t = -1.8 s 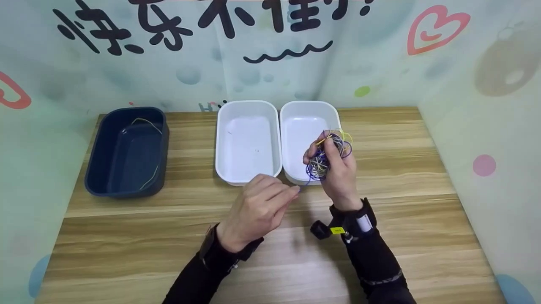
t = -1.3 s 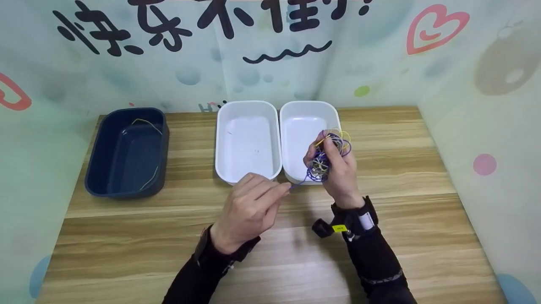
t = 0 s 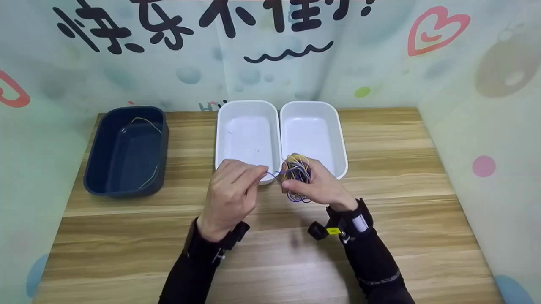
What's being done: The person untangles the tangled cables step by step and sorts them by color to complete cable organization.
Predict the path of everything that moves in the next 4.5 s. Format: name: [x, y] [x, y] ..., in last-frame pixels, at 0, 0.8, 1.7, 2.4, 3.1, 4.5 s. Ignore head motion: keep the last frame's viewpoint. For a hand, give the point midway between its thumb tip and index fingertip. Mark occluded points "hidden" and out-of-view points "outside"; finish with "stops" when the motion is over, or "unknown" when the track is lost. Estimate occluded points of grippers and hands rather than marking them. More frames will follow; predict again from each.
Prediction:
tangled bundle of colored wires: [297, 176] [297, 176] [302, 173] [325, 155] [383, 136] [398, 136]
purple wire: [275, 176] [269, 175] [266, 175] [268, 166] [329, 180] [335, 181]
left hand: [264, 165] [251, 160] [238, 156] [227, 153] [295, 199] [288, 207]
right hand: [281, 175] [280, 175] [287, 175] [309, 149] [383, 112] [405, 112]

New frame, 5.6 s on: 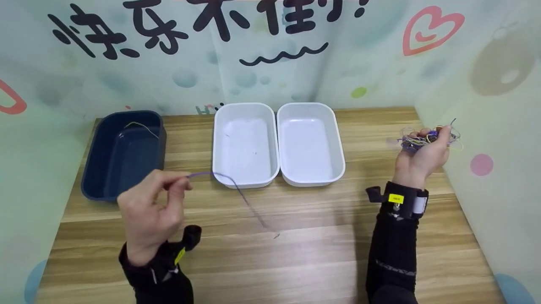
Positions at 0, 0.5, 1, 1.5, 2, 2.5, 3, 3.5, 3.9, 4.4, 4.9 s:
tangled bundle of colored wires: [424, 139] [420, 136] [413, 136] [411, 135] [409, 136] [406, 135] [403, 135] [398, 135] [398, 134] [396, 134] [373, 135]
purple wire: [236, 185] [224, 130] [205, 119] [241, 131] [269, 144] stops
left hand: [185, 172] [155, 147] [164, 138] [217, 142] [241, 153] [244, 165] [246, 169] [245, 171] [244, 171] [245, 158] [275, 164]
right hand: [440, 120] [435, 116] [425, 114] [424, 114] [421, 113] [417, 113] [413, 113] [407, 111] [406, 110] [403, 109] [361, 117]

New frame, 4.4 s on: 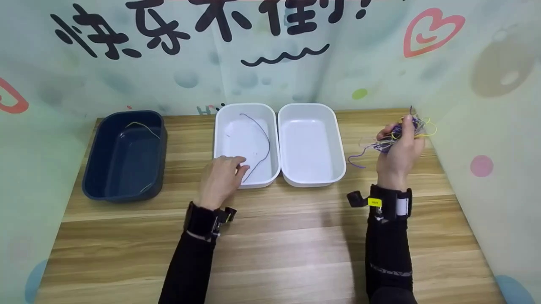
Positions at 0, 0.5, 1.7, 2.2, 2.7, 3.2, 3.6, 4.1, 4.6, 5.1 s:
tangled bundle of colored wires: [396, 135] [374, 135] [318, 152] [314, 153] [307, 156] [304, 159] [302, 161] [296, 168] [296, 168] [303, 167]
white wire: hidden hidden [299, 178] [292, 173] [281, 168] [270, 163] [261, 159] [254, 158] [249, 156] [228, 138]
left hand: [246, 158] [276, 164] [296, 179] [281, 171] [264, 159] [249, 154] [232, 147] [220, 142] [211, 140] [191, 137]
right hand: [403, 110] [362, 118] [305, 139] [299, 142] [292, 150] [288, 155] [290, 156] [284, 165] [286, 166] [294, 164]

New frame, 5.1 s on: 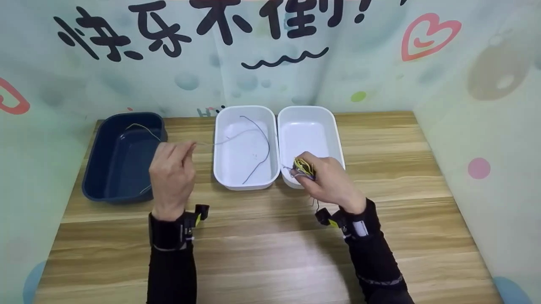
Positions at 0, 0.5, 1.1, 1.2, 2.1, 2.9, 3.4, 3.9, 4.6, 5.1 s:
tangled bundle of colored wires: [303, 168] [317, 159] [338, 150] [341, 149] [355, 145] [353, 144] [352, 144] [352, 143] [346, 144] [341, 146]
white wire: [228, 139] [222, 128] [237, 127] [246, 131] [315, 139] [324, 154] [323, 153] [320, 150] [316, 156] [316, 156]
left hand: [192, 138] [183, 136] [209, 139] [222, 140] [299, 143] [301, 160] [301, 161] [309, 159] [316, 162] [317, 175]
right hand: [294, 165] [307, 156] [326, 145] [329, 143] [340, 137] [340, 136] [338, 136] [339, 136] [331, 136] [326, 136]

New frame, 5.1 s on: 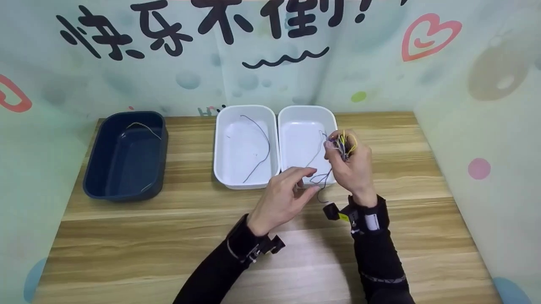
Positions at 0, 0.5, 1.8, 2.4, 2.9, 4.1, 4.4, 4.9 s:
tangled bundle of colored wires: [341, 145] [335, 147] [318, 153] [312, 158] [303, 163] [292, 171] [291, 171] [304, 163]
white wire: hidden [317, 180] [287, 166] [271, 159] [258, 159] [240, 159] [237, 158] [245, 154]
left hand: [317, 174] [312, 178] [267, 155] [242, 148] [226, 141] [192, 132] [186, 132] [191, 134]
right hand: [326, 136] [320, 137] [303, 148] [297, 155] [291, 159] [285, 167] [286, 167] [292, 159]

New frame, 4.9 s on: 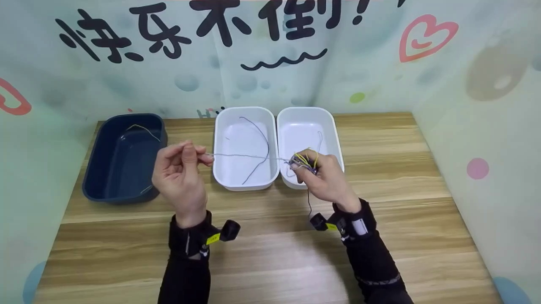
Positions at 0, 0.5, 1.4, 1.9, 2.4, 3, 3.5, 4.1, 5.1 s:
tangled bundle of colored wires: [303, 164] [297, 170] [290, 181] [290, 182] [300, 179] [311, 179] [340, 161] [352, 147] [355, 143]
white wire: [244, 155] [238, 159] [224, 162] [222, 161] [206, 161] [209, 161] [157, 132] [212, 137] [304, 153]
left hand: [190, 136] [183, 137] [165, 130] [160, 129] [123, 133] [121, 133] [97, 141] [156, 136] [309, 177]
right hand: [291, 160] [286, 169] [281, 185] [284, 185] [297, 183] [303, 181] [333, 165] [341, 146] [343, 142]

